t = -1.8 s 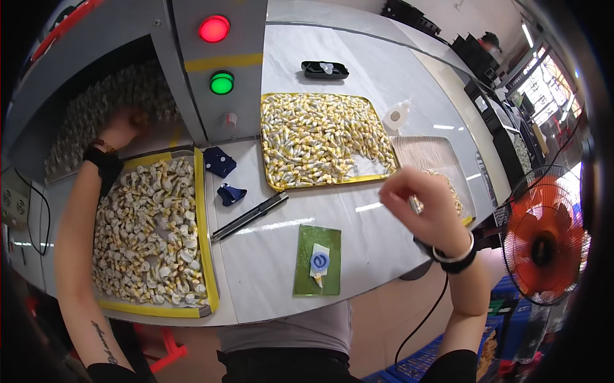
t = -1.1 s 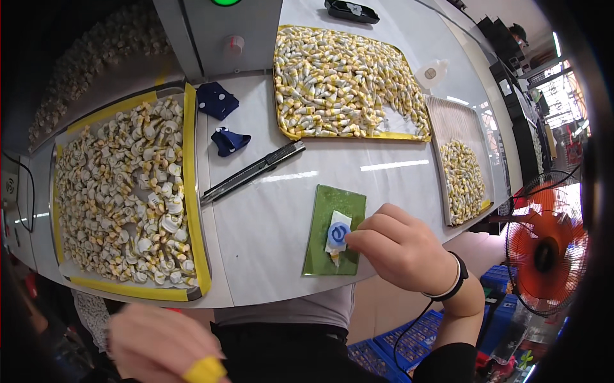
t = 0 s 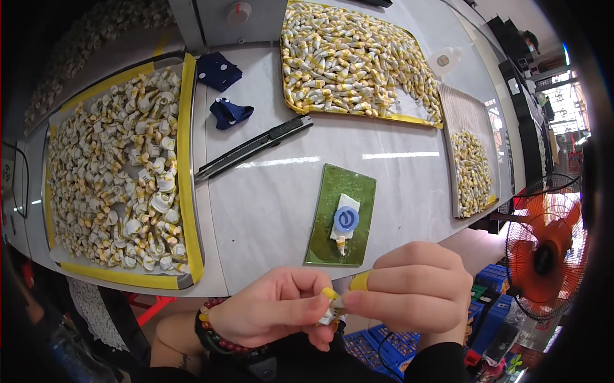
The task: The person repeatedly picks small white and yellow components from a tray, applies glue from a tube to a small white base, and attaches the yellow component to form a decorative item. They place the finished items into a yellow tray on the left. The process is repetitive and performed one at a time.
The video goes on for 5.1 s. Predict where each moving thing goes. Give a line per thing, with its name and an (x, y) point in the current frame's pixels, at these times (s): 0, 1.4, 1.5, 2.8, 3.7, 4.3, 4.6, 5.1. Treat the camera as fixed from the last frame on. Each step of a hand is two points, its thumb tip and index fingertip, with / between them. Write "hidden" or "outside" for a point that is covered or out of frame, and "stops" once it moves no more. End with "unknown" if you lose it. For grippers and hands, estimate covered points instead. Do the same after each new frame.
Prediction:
white figurine torso: (328, 315) (298, 332) (305, 334) (291, 329) (289, 327) (295, 331) (308, 336) (309, 340)
white and yellow figurine arm: (339, 303) (312, 344) (316, 346) (303, 341) (305, 340) (313, 342) (327, 346) (320, 349)
white and yellow figurine arm: hidden hidden hidden (361, 226) (363, 253) (364, 275) (333, 328) (317, 332)
left hand: (314, 300)/(325, 309) (313, 351)/(312, 312) (313, 355)/(313, 311) (295, 349)/(303, 313) (291, 354)/(294, 311) (303, 347)/(292, 320) (313, 337)/(302, 324) (309, 337)/(302, 324)
right hand: (357, 300)/(352, 300) (495, 263)/(496, 252) (525, 229)/(530, 218) (382, 231)/(377, 221) (377, 234)/(365, 223) (377, 271)/(372, 267) (340, 321)/(353, 324) (331, 337)/(333, 331)

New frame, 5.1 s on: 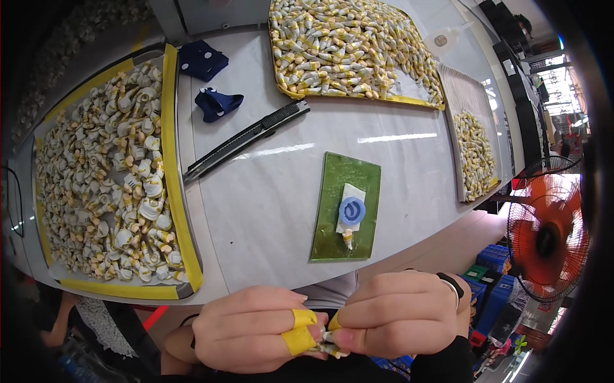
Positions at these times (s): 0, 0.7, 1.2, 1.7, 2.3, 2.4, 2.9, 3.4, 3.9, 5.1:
white figurine torso: (321, 344) (315, 330) (319, 340) (326, 345) (218, 360) (146, 297) hidden hidden hidden hidden
white and yellow figurine arm: (333, 351) (308, 347) (324, 347) (332, 353) (234, 374) (160, 313) hidden hidden hidden hidden
white and yellow figurine arm: (329, 336) (325, 343) (336, 355) (340, 360) hidden hidden hidden hidden hidden hidden
left hand: (320, 339)/(312, 328) (322, 347)/(318, 314) (324, 354)/(323, 335) (325, 358)/(325, 335) (224, 369)/(214, 343) (155, 328)/(135, 292) (123, 37)/(126, 15) (122, 44)/(121, 25) (105, 41)/(106, 14) (268, 378)/(290, 345)
right hand: (345, 339)/(347, 334) (346, 349)/(349, 340) (335, 351)/(333, 339) (351, 357)/(349, 346) (390, 370)/(388, 328) (413, 336)/(415, 297) (449, 278)/(453, 265) (461, 269)/(466, 256) (460, 117)/(466, 109) (396, 201)/(392, 190)

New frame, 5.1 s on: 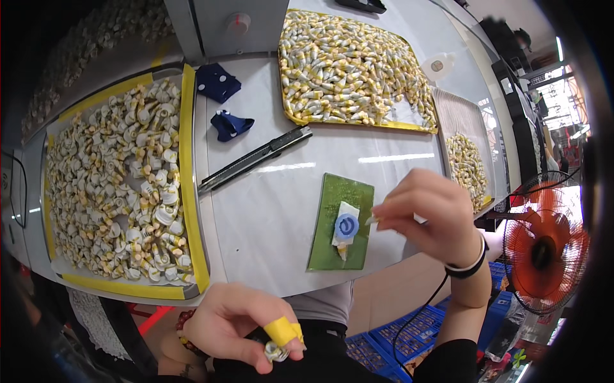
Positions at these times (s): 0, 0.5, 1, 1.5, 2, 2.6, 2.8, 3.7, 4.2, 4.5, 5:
white figurine torso: (276, 351) (288, 312) (311, 317) (321, 320) (327, 320) (315, 314) (326, 324) (294, 323) (292, 330) (292, 336) (302, 342)
white and yellow figurine arm: (371, 220) (355, 256) (327, 305) hidden hidden (326, 319) (344, 329) (308, 332) (305, 340) (307, 349) (322, 350)
white and yellow figurine arm: hidden hidden hidden hidden hidden hidden hidden hidden (355, 231) (355, 239) (356, 256)
left hand: (267, 370)/(288, 340) (271, 320)/(296, 301) (291, 307)/(317, 310) (304, 306)/(320, 312) (310, 306)/(326, 312) (321, 338)/(317, 300) (323, 345)/(321, 310) (287, 346)/(302, 306) (286, 355)/(299, 312) (292, 356)/(297, 318) (314, 355)/(309, 333)
right hand: (388, 217)/(384, 207) (377, 242)/(365, 230) (350, 301)/(348, 287) (340, 306)/(332, 309) (346, 309)/(337, 304) (357, 324)/(341, 315) (382, 322)/(368, 314) (472, 163)/(472, 155) (377, 241)/(373, 229) (375, 244)/(376, 236) (374, 268)/(374, 257)

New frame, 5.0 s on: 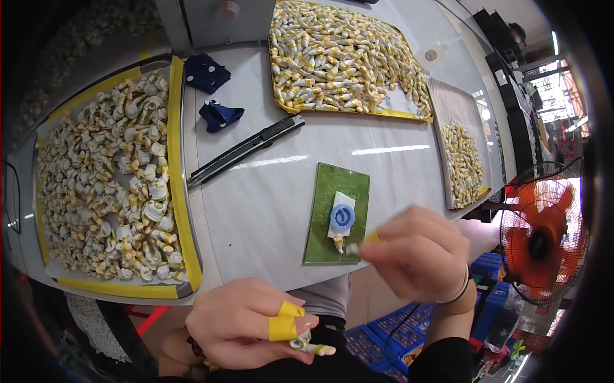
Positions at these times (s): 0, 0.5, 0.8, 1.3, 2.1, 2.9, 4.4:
white figurine torso: (300, 342) (318, 341) (319, 347) (318, 334) (318, 335) (323, 336) hidden
white and yellow figurine arm: (321, 349) (338, 347) (335, 353) (338, 342) (323, 341) (329, 341) hidden
white and yellow figurine arm: (353, 249) (334, 331) (330, 338) (337, 326) (334, 350) (336, 353) hidden
left hand: (313, 354)/(307, 332) (323, 345)/(320, 327) (328, 350)/(309, 337) (325, 329)/(318, 319) (317, 352)/(322, 329) (319, 353)/(327, 333) (71, 163)/(81, 130)
right hand: (372, 261)/(372, 250) (339, 328)/(356, 328) (342, 335)/(351, 333) (335, 327)/(347, 329) (335, 342)/(335, 331) (342, 350)/(339, 335) (434, 142)/(438, 129)

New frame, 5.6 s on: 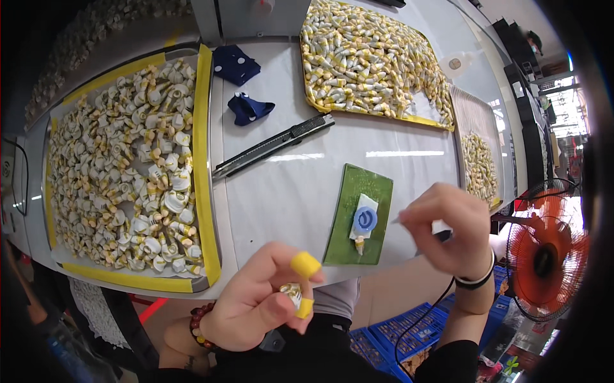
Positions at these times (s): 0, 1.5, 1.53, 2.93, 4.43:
white figurine torso: (291, 295) (332, 329) (330, 329) (341, 335) (305, 345)
white and yellow figurine arm: (396, 220) (345, 320) (342, 318) hidden (323, 356)
left hand: (284, 302)/(308, 284) (320, 312)/(341, 321) (320, 311)/(342, 323) (334, 311)/(355, 325) (323, 371)/(314, 321)
right hand: (417, 216)/(411, 210) (376, 312)/(368, 308) (372, 313)/(364, 312) (369, 321)/(359, 317) (521, 202)/(525, 197)

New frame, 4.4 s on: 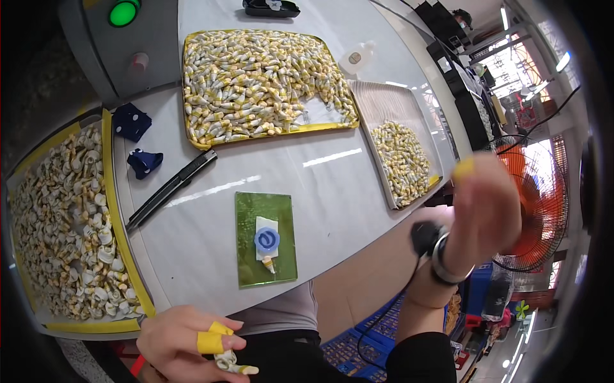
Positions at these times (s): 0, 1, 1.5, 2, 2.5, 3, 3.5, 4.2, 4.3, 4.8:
white figurine torso: (225, 361) (229, 364) (230, 364) (241, 354) (253, 357) (251, 362) (253, 357) (257, 352) (261, 354) (253, 354)
white and yellow figurine arm: (246, 370) (247, 376) (249, 376) (260, 359) (271, 361) (268, 366) (273, 363) (265, 358) (270, 362) (266, 365)
white and yellow figurine arm: hidden (326, 199) (305, 242) (278, 293) (258, 348) (254, 352) (262, 348) (272, 366) (278, 369) (271, 374)
left hand: outside/(225, 339) outside/(230, 348) outside/(236, 349) (255, 372)/(241, 338) (268, 366)/(249, 341) (268, 366)/(244, 347) (267, 350)/(244, 334) (262, 361)/(255, 342) (266, 365)/(260, 348) (265, 367)/(259, 336)
right hand: (432, 182)/(435, 175) (345, 194)/(332, 185) (303, 247)/(285, 234) (294, 290)/(284, 282) (268, 340)/(272, 342) (268, 349)/(266, 347) (271, 355)/(265, 345) (270, 359)/(265, 347) (272, 360)/(268, 350) (268, 351)/(270, 353)

